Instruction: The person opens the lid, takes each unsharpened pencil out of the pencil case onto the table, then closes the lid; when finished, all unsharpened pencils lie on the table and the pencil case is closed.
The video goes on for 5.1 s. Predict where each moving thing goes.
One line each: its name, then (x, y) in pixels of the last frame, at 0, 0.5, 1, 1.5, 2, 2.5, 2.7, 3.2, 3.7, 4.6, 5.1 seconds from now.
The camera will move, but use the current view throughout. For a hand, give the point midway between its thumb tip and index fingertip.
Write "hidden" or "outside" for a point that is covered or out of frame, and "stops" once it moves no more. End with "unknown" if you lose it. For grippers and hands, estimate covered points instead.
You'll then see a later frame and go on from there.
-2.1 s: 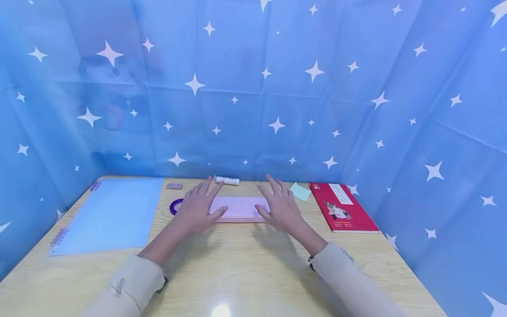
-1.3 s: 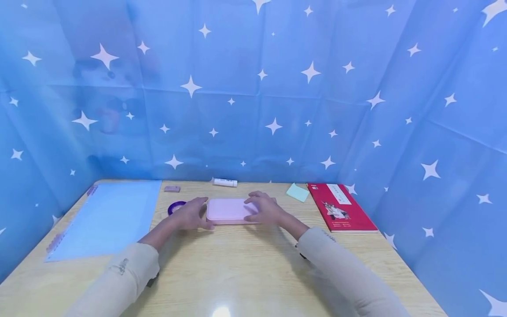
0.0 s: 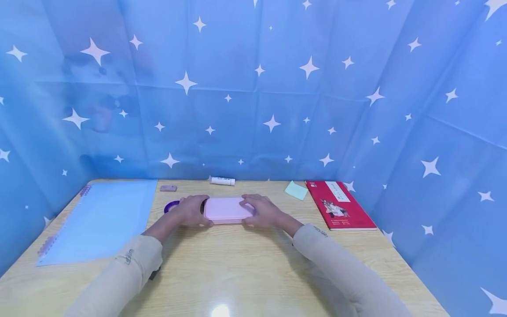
right hand: (247, 214) (247, 214) (247, 214) (248, 214) (247, 212) (253, 197) (257, 194) (262, 183) (268, 187) (270, 193) (272, 198)

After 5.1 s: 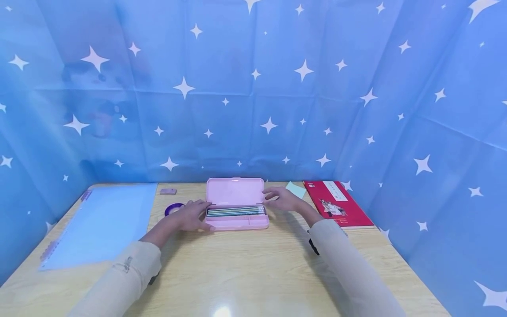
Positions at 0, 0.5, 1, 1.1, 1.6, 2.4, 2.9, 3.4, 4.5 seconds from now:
teal unsharpened pencil: hidden hidden hidden hidden (236, 210) (240, 206) (247, 203) (252, 217) (249, 234)
right hand: (270, 199) (274, 207) (264, 208) (262, 210) (262, 212) (262, 204) (273, 198) (280, 211) (282, 231)

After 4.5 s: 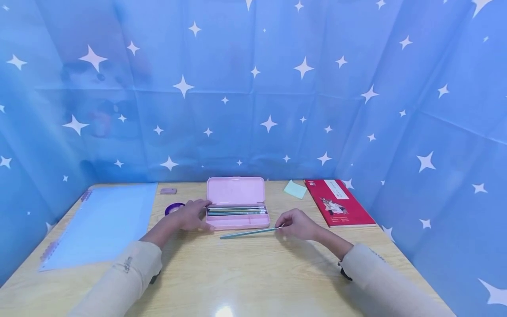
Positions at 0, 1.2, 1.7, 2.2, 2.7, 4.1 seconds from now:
right hand: (283, 230) (275, 236) (273, 228) (266, 214) (264, 213) (264, 209)

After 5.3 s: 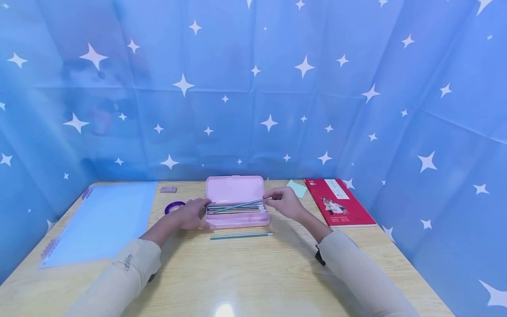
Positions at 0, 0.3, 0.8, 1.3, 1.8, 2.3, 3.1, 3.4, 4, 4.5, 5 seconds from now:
teal unsharpened pencil: (240, 206) (245, 209) (248, 223) (246, 236) stops
right hand: (269, 200) (273, 204) (277, 214) (279, 231) (281, 238) (279, 238) (279, 236) (280, 237) (275, 218) (266, 211) (265, 212)

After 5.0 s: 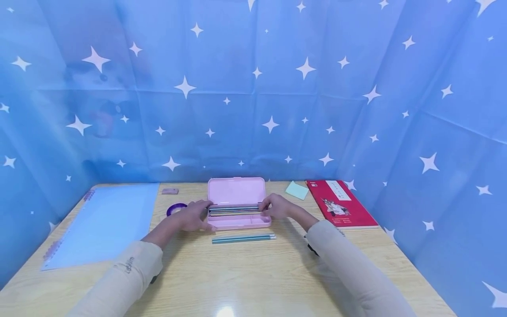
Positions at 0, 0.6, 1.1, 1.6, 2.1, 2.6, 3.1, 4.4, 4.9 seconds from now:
yellow unsharpened pencil: (238, 212) (238, 211) (239, 209) (242, 207) (246, 216) (248, 230) (245, 238) (242, 242) (240, 243)
right hand: (266, 213) (268, 211) (267, 206) (270, 203) (277, 210) (275, 221) (277, 232) (277, 242) (277, 240)

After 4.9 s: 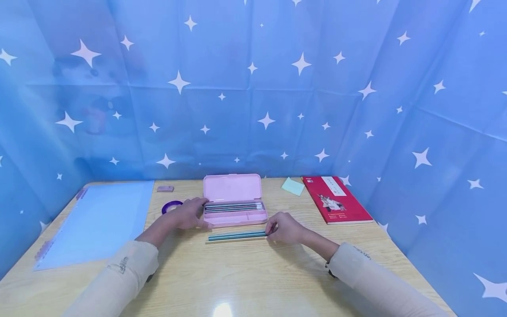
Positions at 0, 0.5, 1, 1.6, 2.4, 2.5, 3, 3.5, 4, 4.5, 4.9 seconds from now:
teal unsharpened pencil: hidden hidden hidden hidden (233, 205) (233, 205) (233, 203) (233, 199) (240, 203) (249, 210) (248, 224)
right hand: (273, 237) (274, 234) (269, 221) (261, 204) (263, 203) (264, 201) (262, 201) (257, 196) (265, 196) (276, 204) (277, 215)

